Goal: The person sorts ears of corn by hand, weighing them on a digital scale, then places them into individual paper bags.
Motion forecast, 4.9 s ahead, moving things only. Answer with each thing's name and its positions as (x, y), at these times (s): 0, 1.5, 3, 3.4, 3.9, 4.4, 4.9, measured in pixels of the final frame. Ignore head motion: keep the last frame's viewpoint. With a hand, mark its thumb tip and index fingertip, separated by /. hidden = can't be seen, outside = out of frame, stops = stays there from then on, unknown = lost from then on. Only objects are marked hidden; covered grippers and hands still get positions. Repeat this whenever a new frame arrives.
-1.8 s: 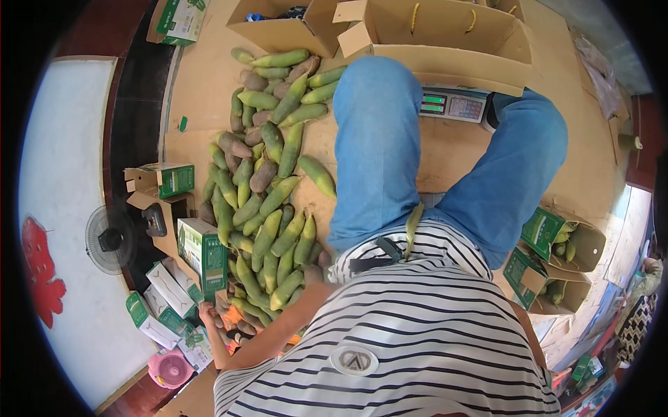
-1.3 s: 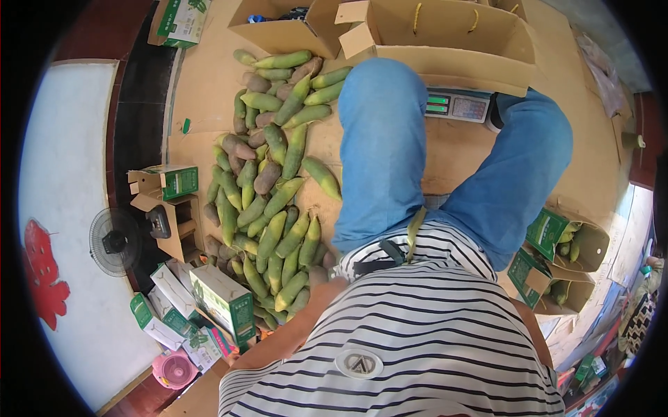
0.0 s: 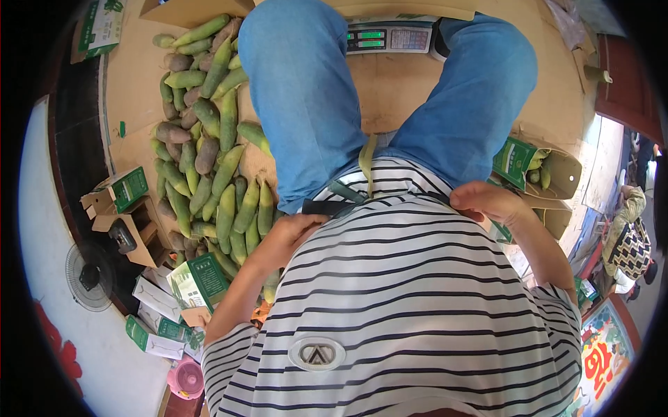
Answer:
green radish: (254, 137) (254, 137) (254, 137) (260, 140) (250, 110) outside hidden
left hand: (319, 230)/(325, 222) (369, 184)/(361, 177) (264, 158)/(258, 160) (282, 148)/(272, 158) (258, 123)/(260, 124) outside (314, 148)/(296, 151)
right hand: (452, 200)/(457, 213) (408, 176)/(404, 173) outside (421, 3)/outside outside stops

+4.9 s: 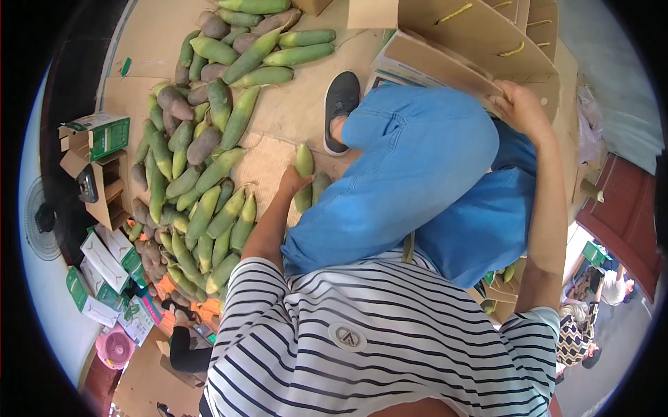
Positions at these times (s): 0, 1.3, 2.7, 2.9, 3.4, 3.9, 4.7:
green radish: (304, 175) (480, 68) (480, 68) hidden hidden hidden hidden
green radish: (322, 187) (322, 187) outside (456, 57) hidden hidden hidden
green radish: (244, 222) (244, 222) (244, 222) (244, 222) (244, 222) (248, 218) (447, 18)
left hand: (315, 177)/(294, 170) (352, 92)/(338, 90) (418, 14)/outside (354, 93)/(338, 82) (248, 241)/(239, 240) (258, 234)/(240, 235) (405, 66)/(383, 15)
right hand: (494, 98)/(493, 87) (495, 98)/(490, 86) (481, 100)/(479, 86) (482, 100)/(479, 88) (497, 89)/(490, 73) (497, 91)/(488, 77) (487, 96)/(483, 85)

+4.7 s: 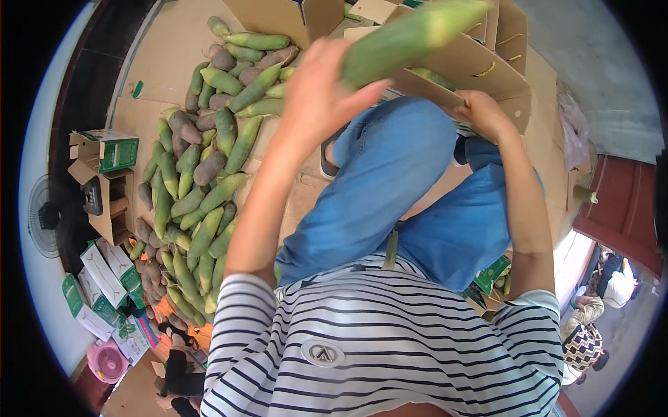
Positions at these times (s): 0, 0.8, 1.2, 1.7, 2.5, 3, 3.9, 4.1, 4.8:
green radish: (204, 237) (204, 237) (212, 230) (274, 197) (451, 57) hidden hidden hidden hidden
green radish: (222, 241) (222, 241) (222, 241) (222, 241) (222, 241) (242, 241) (280, 118) (394, 39) (474, 86)
left hand: (376, 83)/(357, 45) (209, 248)/(194, 240) (225, 251)/(207, 247) (272, 212)/(269, 220) (273, 231)/(262, 225) (250, 272)/(232, 263) (283, 161)/(279, 156) (384, 70)/(366, 43) (288, 190)/(280, 180)
right hand: (459, 109)/(455, 100) (467, 105)/(459, 92) (469, 103)/(461, 90) (456, 109)/(448, 95) (457, 103)/(448, 91) (465, 101)/(455, 94) (452, 107)/(447, 98) (448, 107)/(442, 98) (403, 59)/(409, 56)

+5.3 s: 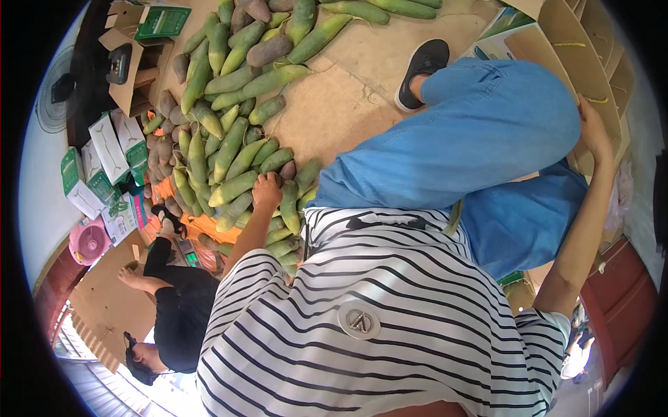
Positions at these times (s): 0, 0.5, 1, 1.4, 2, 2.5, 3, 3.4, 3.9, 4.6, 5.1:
cardboard gift box with yellow handles: (553, 57) (553, 57) (553, 57) (553, 57) (553, 57) (553, 57) (553, 57) (553, 57) (553, 57) (553, 57) (552, 79)
brownish-purple radish: hidden hidden (344, 61) (567, 50) (553, 70) stops
green radish: hidden hidden hidden hidden hidden hidden hidden (243, 177) (351, 43) hidden hidden
left hand: (278, 189)/(270, 176) (277, 176)/(269, 171) (361, 78)/(346, 46) (588, 68)/(593, 25) (245, 189)/(232, 176) (255, 187)/(244, 176) (246, 191)/(231, 177) (254, 187)/(233, 175) (346, 78)/(335, 57) (572, 87)/(574, 53) (519, 4)/outside
right hand: (571, 110)/(575, 92) (567, 117)/(571, 112) (560, 109)/(565, 107) (558, 107)/(557, 100) (563, 110)/(568, 108) (567, 116)/(572, 113) (570, 118)/(575, 112) (573, 124)/(576, 116) (566, 114)/(574, 102) (569, 122)/(577, 106) (573, 125)/(569, 114)

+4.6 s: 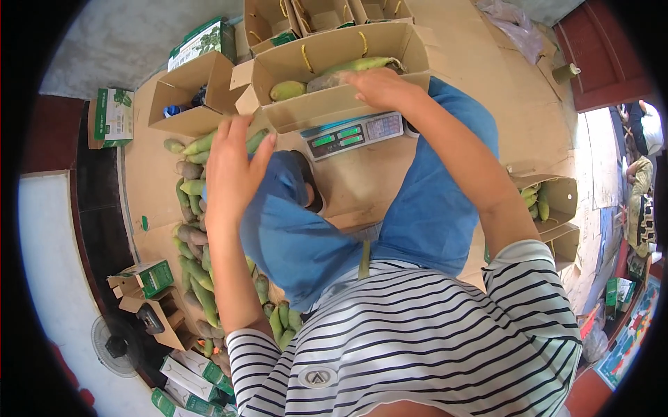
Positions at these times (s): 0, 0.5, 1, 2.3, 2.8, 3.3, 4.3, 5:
cardboard gift box with yellow handles: (336, 78) (338, 84) (338, 78) (510, 127) (526, 160) (524, 147) stops
cardboard gift box with yellow handles: (384, 10) (384, 10) (384, 10) (384, 10) (384, 10) (384, 10) (422, 22) (452, 67)
left hand: (268, 136)/(250, 119) (261, 95)/(248, 90) (259, 92)/(244, 87) (468, 110)/(463, 110) (440, 110)/(441, 106) (297, 137)/(289, 124) (312, 136)/(302, 123) (317, 135)/(306, 126)
right hand: (359, 96)/(349, 80) (365, 90)/(358, 88) (425, 22)/(423, 21) (571, 113)/(573, 117) (549, 158)/(553, 154) (468, 83)/(464, 78) (440, 42)/(455, 45) (451, 83)/(458, 82)

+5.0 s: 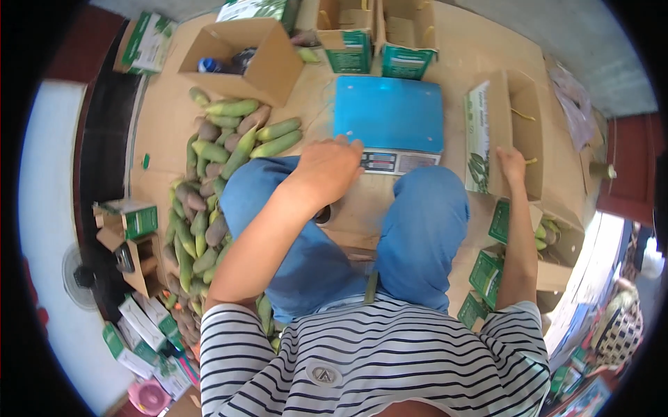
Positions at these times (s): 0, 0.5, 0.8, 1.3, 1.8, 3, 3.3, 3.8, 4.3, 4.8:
cardboard gift box with yellow handles: (505, 133) (423, 91) (386, 97) stops
green radish: hidden hidden hidden (240, 338) (240, 338) (240, 338) (240, 338) (242, 338) (251, 258) (296, 101)
left hand: (355, 170)/(347, 155) (351, 176)/(343, 161) (356, 174)/(349, 159) (362, 173)/(367, 166) (372, 178)/(378, 160) (272, 285)/(265, 277) (268, 324)/(262, 320) (260, 325)/(252, 316) (251, 257)/(237, 250) (280, 111)/(252, 88)
right hand: (498, 148)/(503, 148) (470, 153)/(470, 140) (431, 132)/(430, 119) (413, 128)/(411, 110) (425, 116)/(416, 101) unknown

